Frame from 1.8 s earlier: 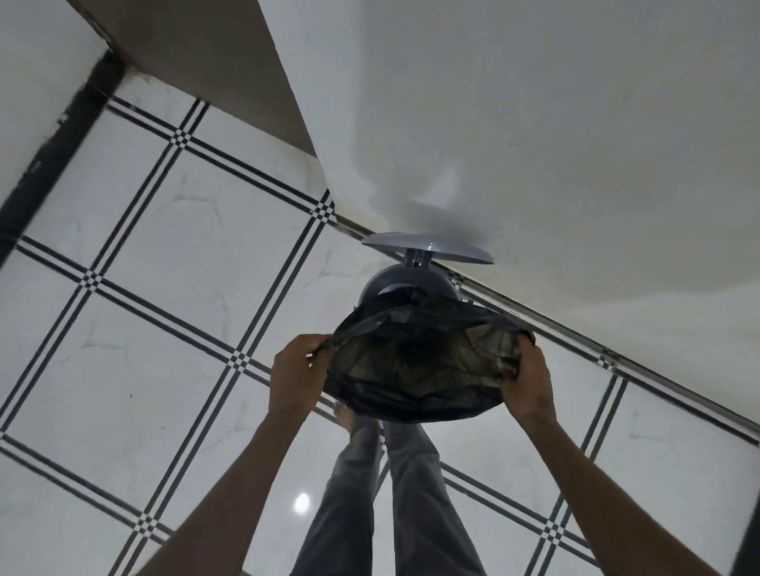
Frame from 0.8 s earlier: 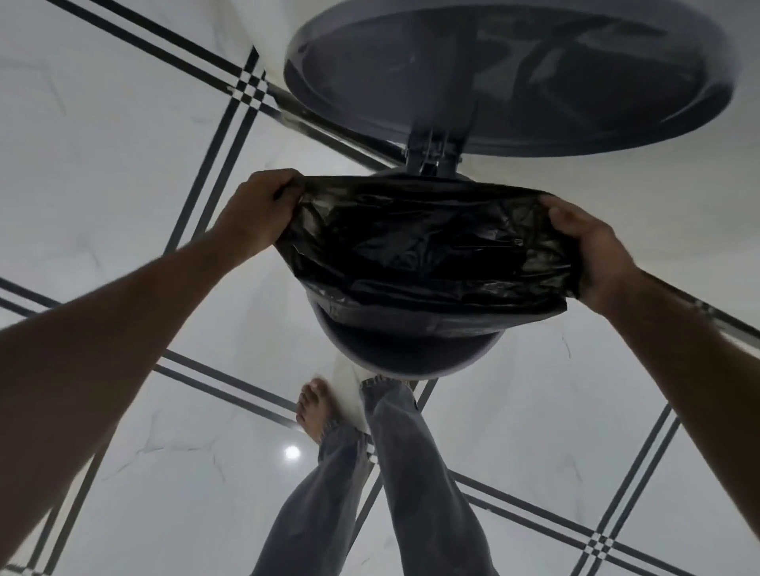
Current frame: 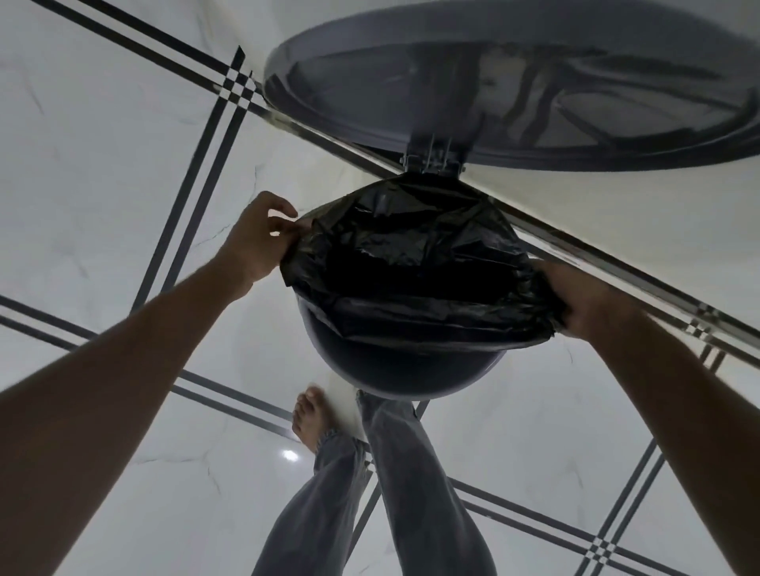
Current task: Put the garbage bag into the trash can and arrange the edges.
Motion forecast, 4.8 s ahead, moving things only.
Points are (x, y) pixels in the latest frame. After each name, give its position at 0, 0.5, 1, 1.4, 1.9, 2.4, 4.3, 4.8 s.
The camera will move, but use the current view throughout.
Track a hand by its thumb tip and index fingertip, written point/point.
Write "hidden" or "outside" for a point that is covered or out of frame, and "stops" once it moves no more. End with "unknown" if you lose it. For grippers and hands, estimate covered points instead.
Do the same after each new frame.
black garbage bag: (422, 264) (416, 272) (410, 283) (408, 279) (412, 277) (413, 278) (416, 274) (416, 283)
left hand: (305, 231)/(299, 220) (289, 285)/(306, 256) (295, 305)/(264, 288) (282, 346)/(292, 331) (296, 356)/(295, 339) (294, 341)/(319, 343) (416, 293)/(397, 282) (436, 229)/(417, 214)
right hand: (511, 267)/(498, 272) (525, 332)/(521, 314) (493, 390)/(498, 385) (475, 388)/(466, 368) (479, 362)/(481, 353) (528, 352)/(489, 346) (491, 343)/(516, 284) (490, 344)/(513, 289)

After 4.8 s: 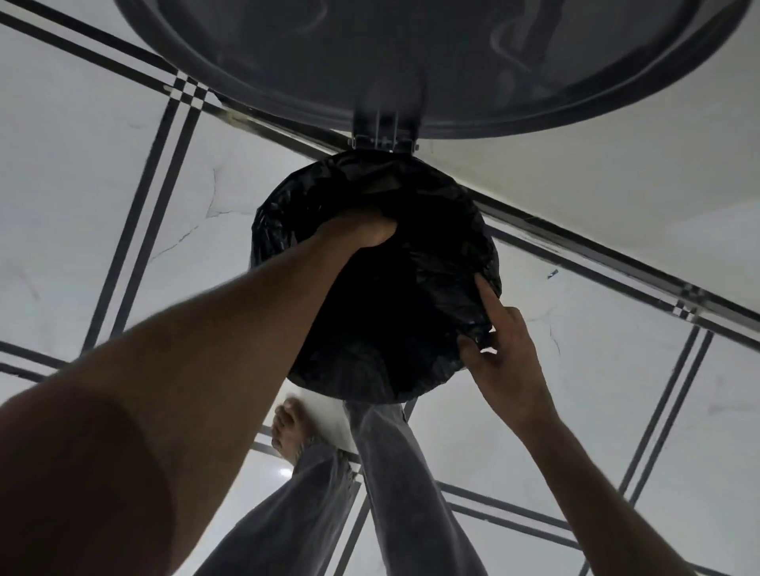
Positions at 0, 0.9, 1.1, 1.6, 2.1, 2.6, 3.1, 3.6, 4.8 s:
black garbage bag: (382, 279) (365, 275) (368, 274) (370, 273) (372, 271) (371, 269) (375, 270) (373, 268) (368, 265)
left hand: (400, 220)/(382, 207) (220, 288)/(237, 269) (250, 293)/(259, 276) (237, 322)/(250, 314) (269, 359)/(268, 349) (237, 332)/(258, 323) (237, 287)/(251, 308) (252, 245)/(259, 273) (290, 153)/(292, 176)
right hand: (464, 339)/(484, 278) (471, 340)/(489, 269) (459, 343)/(501, 278) (484, 351)/(450, 356) (475, 340)/(441, 343) (507, 336)/(465, 335) (488, 318)/(485, 310) (499, 249)/(493, 255) (457, 182)/(454, 174)

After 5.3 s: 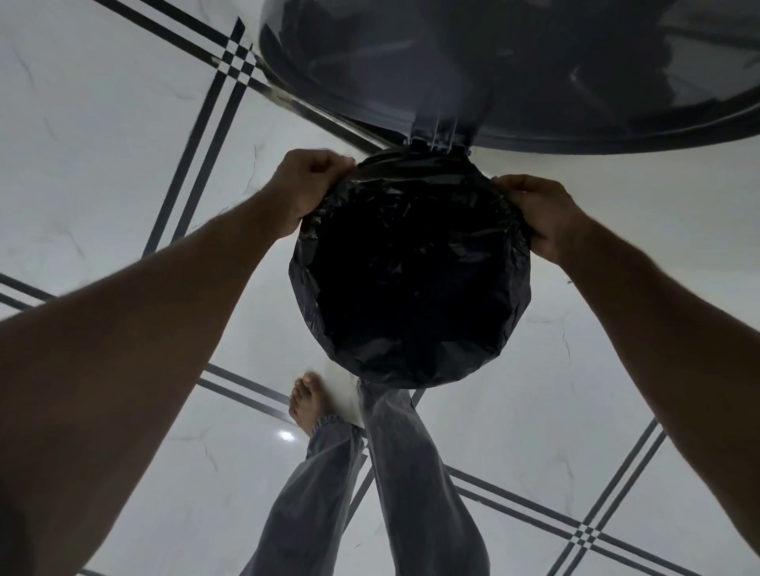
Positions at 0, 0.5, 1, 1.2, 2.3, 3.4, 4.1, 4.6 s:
black garbage bag: (411, 267) (410, 271) (411, 271) (412, 273) (409, 272) (423, 351) hidden hidden
gray trash can lid: (513, 69) (513, 69) (513, 69) (513, 69) (513, 69) (536, 52) (428, 313) (435, 346)
left hand: (353, 159)/(359, 177) (352, 165)/(354, 194) (340, 157)/(353, 192) (344, 140)/(358, 195) (303, 228)/(317, 219) outside (356, 410)/(339, 353) (352, 474)/(359, 435)
right hand: (491, 186)/(488, 191) (502, 199)/(495, 206) (516, 167)/(486, 196) (498, 210)/(492, 202) (534, 285)/(523, 284) outside (460, 436)/(461, 381) (472, 487)/(457, 420)

